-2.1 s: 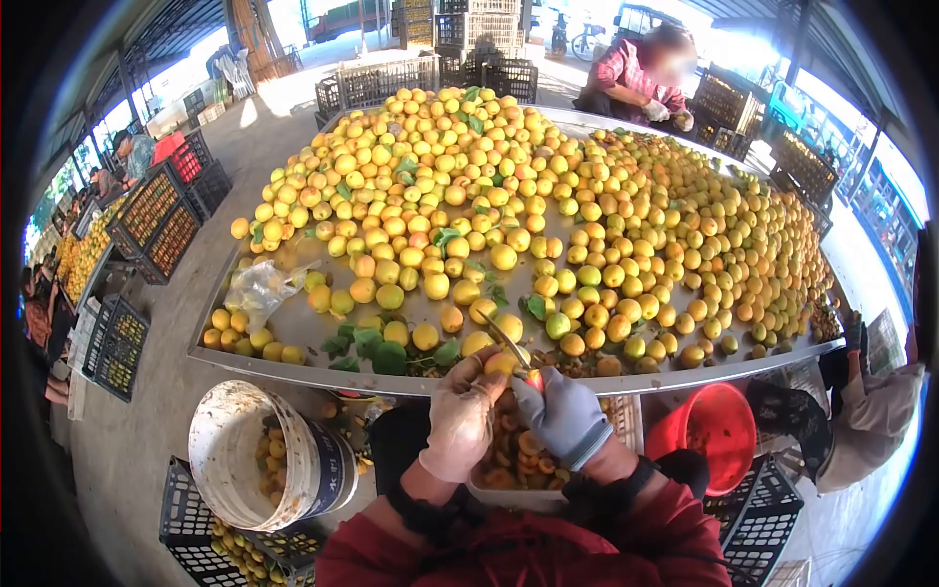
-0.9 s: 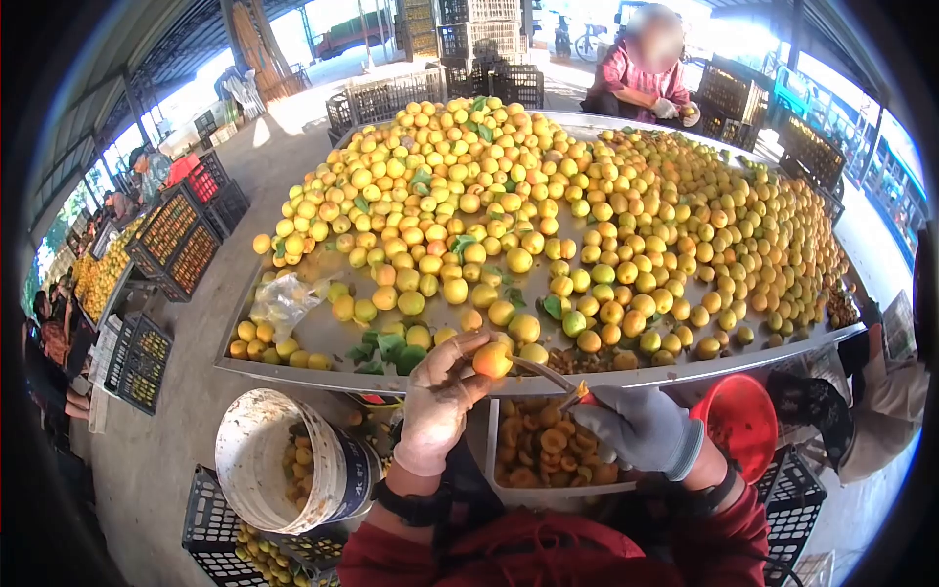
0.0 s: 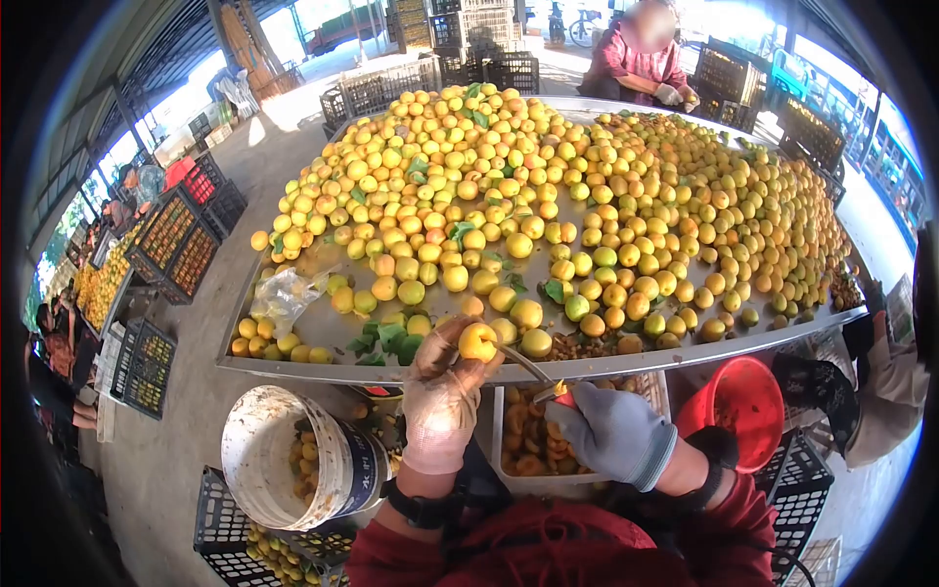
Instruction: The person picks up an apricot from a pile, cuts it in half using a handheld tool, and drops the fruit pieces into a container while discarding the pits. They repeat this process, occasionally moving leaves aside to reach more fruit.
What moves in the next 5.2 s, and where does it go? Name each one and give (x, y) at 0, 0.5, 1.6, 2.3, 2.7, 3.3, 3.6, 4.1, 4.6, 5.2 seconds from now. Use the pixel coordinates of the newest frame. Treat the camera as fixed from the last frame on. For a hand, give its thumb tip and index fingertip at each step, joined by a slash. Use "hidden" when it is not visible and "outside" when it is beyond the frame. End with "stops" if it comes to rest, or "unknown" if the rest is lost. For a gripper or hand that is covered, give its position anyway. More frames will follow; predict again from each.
red-handled curved knife: (550, 386) (542, 388) (542, 380) (543, 374) (552, 390) (543, 383) (544, 378) (551, 377) (545, 385) (583, 348)
orange-blushed apricot: (477, 343) (477, 340) (500, 346) (538, 354) (533, 368) (538, 366) (529, 359) (530, 363) (533, 369) (550, 380)
left hand: (484, 359)/(470, 316) (479, 352)/(474, 315) (492, 347)/(501, 326) (533, 357)/(540, 337) (529, 373)/(536, 351) (530, 369)/(538, 351) (532, 368)/(527, 345) (540, 374)/(542, 355) (531, 370)/(535, 350) (544, 389)/(548, 355)
right hand: (555, 415)/(579, 410) (546, 418)/(565, 411) (539, 410)/(550, 391) (545, 403)/(559, 392) (549, 409)/(562, 401) (536, 405)/(551, 398) (535, 403)/(552, 394) (540, 402)/(544, 413) (534, 412)/(541, 400) (574, 385)/(560, 380)

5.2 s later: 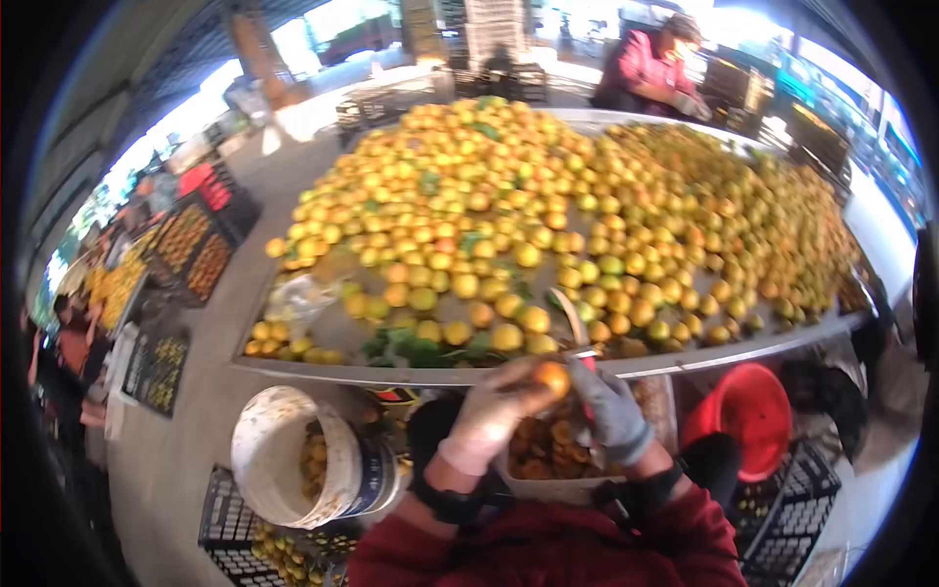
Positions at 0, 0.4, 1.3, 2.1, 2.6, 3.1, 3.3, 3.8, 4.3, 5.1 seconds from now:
red-handled curved knife: (582, 349) (575, 346) (584, 356) (603, 367) (601, 363) (604, 366) (604, 364) (609, 374) (612, 366) (589, 406)
orange-blushed apricot: (550, 379) (534, 371) hidden hidden hidden hidden hidden hidden (586, 401) (513, 369)
left hand: (544, 387)/(548, 356) (537, 386)/(524, 347) (567, 423)/(559, 373) (573, 427)/(567, 374) (565, 423)/(564, 374) (571, 423)/(576, 374) (577, 419)/(582, 375) (581, 424)/(580, 380) (589, 423)/(588, 371) (525, 388)/(510, 343)
right hand: (573, 384)/(561, 380) (565, 374)/(557, 384) (570, 389)/(563, 382) (582, 388)/(576, 397) (581, 395)/(575, 388) (582, 396)/(574, 391) (584, 394)/(578, 386) (585, 406)/(579, 404) (597, 388)/(582, 400) (600, 436)/(594, 432)

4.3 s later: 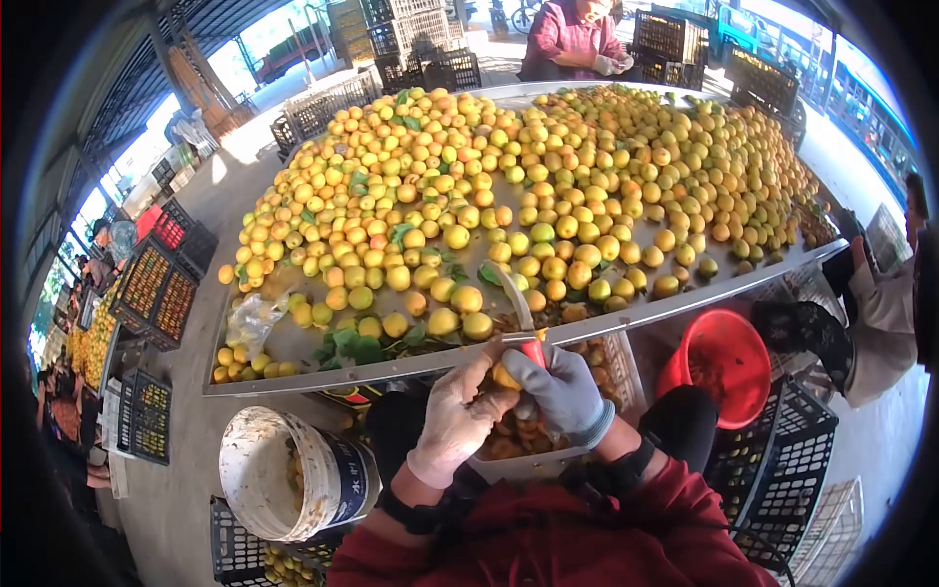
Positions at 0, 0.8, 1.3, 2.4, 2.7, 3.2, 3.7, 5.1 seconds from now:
red-handled curved knife: (528, 333) (507, 378) (493, 377) (489, 379) (529, 333) (564, 324) (586, 319) (646, 319)
orange-blushed apricot: (508, 373) (430, 350) (419, 348) (434, 354) (442, 355) (512, 362) (561, 361) hidden
left hand: (516, 395)/(506, 342) (446, 368)/(420, 326) (434, 362)/(407, 326) (450, 367)/(423, 333) (460, 372)/(434, 338) (499, 370)/(494, 337) (507, 367)/(506, 341) (516, 388)/(509, 374)
right hand: (513, 358)/(505, 372) (520, 407)/(519, 404) (506, 407)/(505, 398) (498, 404)/(500, 405) (511, 367)/(504, 371) (546, 343)/(527, 353) (577, 328)/(542, 345) (637, 334)/(632, 334)

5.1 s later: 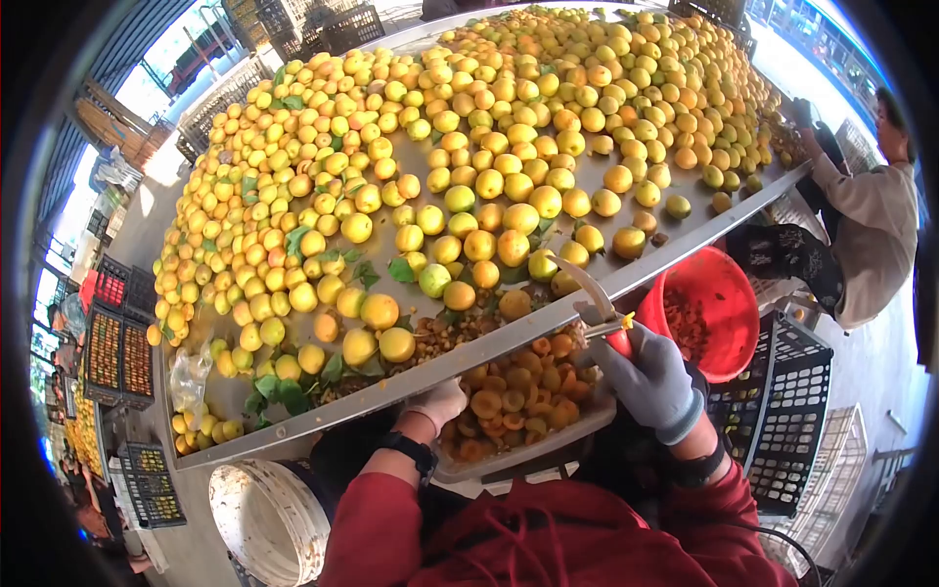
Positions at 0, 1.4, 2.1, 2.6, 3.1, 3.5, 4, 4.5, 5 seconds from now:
red-handled curved knife: (609, 321) (589, 429) (510, 406) (471, 421) (477, 409) (484, 425) (493, 403) (740, 349) (697, 305)
orange-blushed apricot: hidden (402, 452) (394, 447) (416, 453) (444, 440) hidden hidden hidden hidden
left hand: (467, 390)/(457, 372) (413, 479)/(392, 423) (400, 466)/(390, 423) (432, 463)/(422, 435) (462, 454)/(442, 416) (464, 467)/(465, 441) (417, 449)/(417, 428) (603, 423)/(611, 384) (420, 348)/(422, 320)
right hand: (599, 348)/(591, 343) (483, 446)/(479, 427) (459, 438)/(443, 426) (436, 458)/(423, 441) (455, 445)/(454, 435) (456, 463)/(462, 452) (491, 437)/(494, 389) (713, 361)/(699, 343) (676, 320)/(661, 318)

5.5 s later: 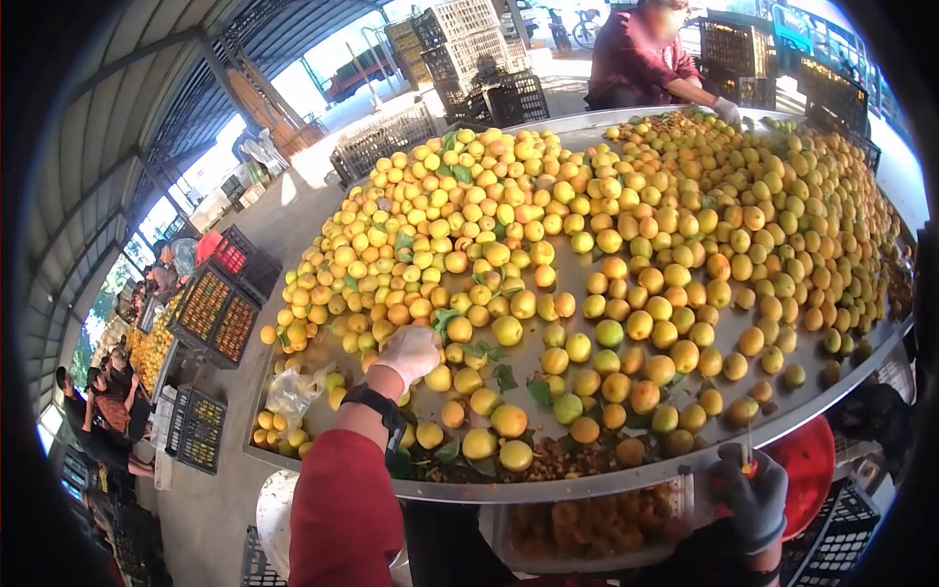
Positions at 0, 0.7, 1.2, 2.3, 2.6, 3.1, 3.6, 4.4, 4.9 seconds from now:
red-handled curved knife: (750, 459) (730, 452) (621, 511) (489, 532) (489, 525) (487, 507) (488, 476) (504, 528) (488, 531)
yellow apricot: hidden (485, 336) (445, 464) (465, 525) (459, 527) (445, 521) (448, 487) (421, 486) (419, 484)
left hand: (433, 353)/(435, 348) (476, 342)/(472, 332) (448, 489)/(449, 436) (466, 546)/(475, 501) (465, 547)/(471, 504) (448, 542)/(464, 497) (461, 504)/(457, 469) (420, 504)/(408, 454) (429, 504)/(407, 459)
right hand: (729, 466)/(726, 457) (717, 464)/(710, 456) (608, 537)/(618, 514) (483, 554)/(485, 552) (474, 549)/(484, 548) (463, 531)/(484, 526) (478, 495)/(514, 484) (515, 559)/(527, 552) (498, 557)/(528, 555)

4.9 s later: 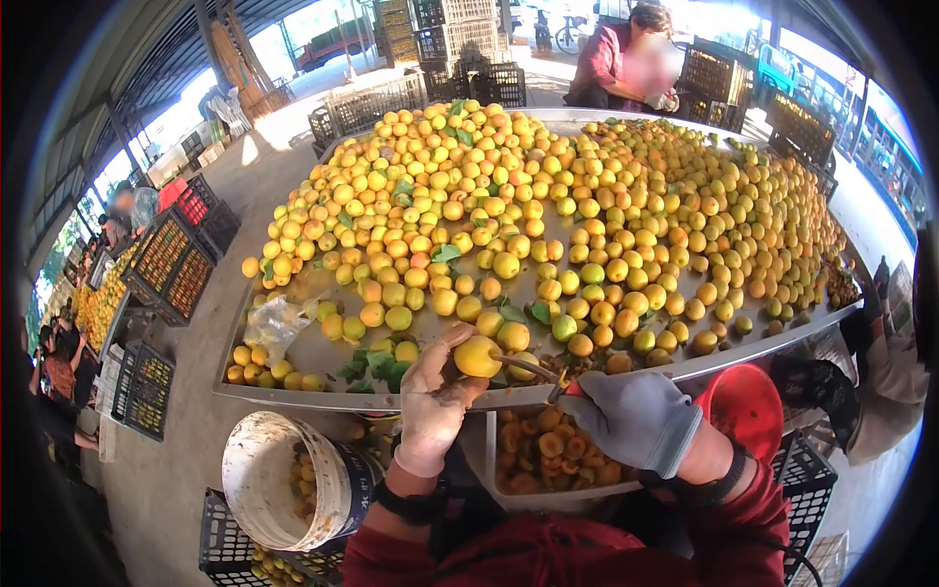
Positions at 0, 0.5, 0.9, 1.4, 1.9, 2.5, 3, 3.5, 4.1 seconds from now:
red-handled curved knife: (558, 382) (553, 384) (535, 394) (539, 396) (543, 394) (540, 395) (532, 392) stops
yellow apricot: (478, 357) (465, 358) (468, 354) (493, 368) (518, 369) (524, 377) (518, 377) (516, 376) (511, 383)
left hand: (484, 380)/(470, 329) (476, 381)/(451, 331) (479, 370)/(457, 328) (494, 381)/(488, 343) (510, 374)/(521, 345) (520, 375)/(522, 355) (512, 372)/(520, 353) (512, 377)/(519, 355) (518, 384)/(516, 359)
right hand: (572, 403)/(593, 402) (567, 406)/(595, 407) (541, 420)/(563, 422) (546, 423)/(566, 417) (539, 420)/(556, 414) (538, 414)/(556, 410) (525, 416)/(546, 405) (520, 414)/(542, 406) (528, 420)/(548, 413)

